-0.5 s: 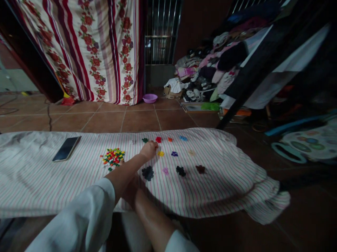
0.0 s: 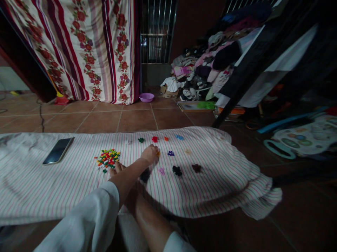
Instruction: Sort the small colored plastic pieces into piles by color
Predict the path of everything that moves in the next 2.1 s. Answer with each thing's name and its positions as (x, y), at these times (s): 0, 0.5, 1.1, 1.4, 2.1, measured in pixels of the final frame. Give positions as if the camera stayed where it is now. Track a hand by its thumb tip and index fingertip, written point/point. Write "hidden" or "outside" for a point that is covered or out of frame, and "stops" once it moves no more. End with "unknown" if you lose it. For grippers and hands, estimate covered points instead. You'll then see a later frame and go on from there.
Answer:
left hand: (155, 153)/(157, 153) (133, 149)/(137, 148) (91, 168)/(93, 167) (94, 167)/(96, 166) (100, 165)/(98, 165)

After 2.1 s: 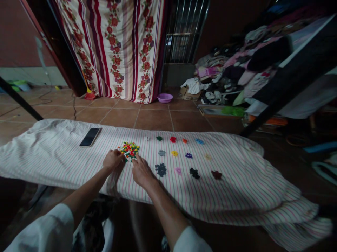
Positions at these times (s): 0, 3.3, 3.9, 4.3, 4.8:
left hand: (122, 155)/(120, 155) (113, 162)/(113, 155) stops
right hand: (134, 168)/(132, 160) (142, 164)/(135, 160) (140, 156)/(136, 154) (139, 155)/(135, 154) (137, 153)/(137, 153)

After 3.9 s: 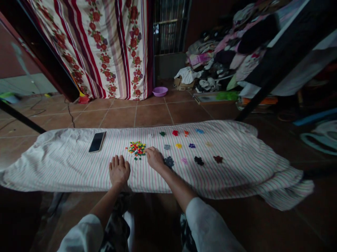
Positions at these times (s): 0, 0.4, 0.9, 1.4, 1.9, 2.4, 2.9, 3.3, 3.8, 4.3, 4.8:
small yellow plastic piece: hidden hidden (144, 148) (169, 142) (178, 144) hidden hidden hidden hidden hidden hidden
right hand: (148, 153)/(144, 152) (147, 152)/(143, 152) (145, 151)/(144, 151) (170, 144)/(167, 142) (183, 145)/(177, 145) (177, 147)/(173, 145) (179, 147)/(175, 146) (178, 144)/(173, 141) (168, 151)/(165, 145) (165, 150)/(161, 147) (163, 150)/(158, 146)

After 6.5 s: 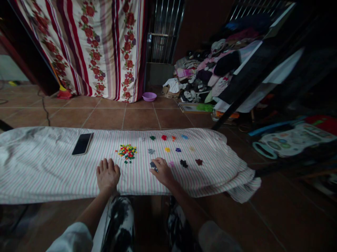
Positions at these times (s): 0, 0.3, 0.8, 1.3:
right hand: (151, 169)/(151, 162) (161, 162)/(155, 159) (155, 157)/(151, 155) (138, 152)/(137, 152)

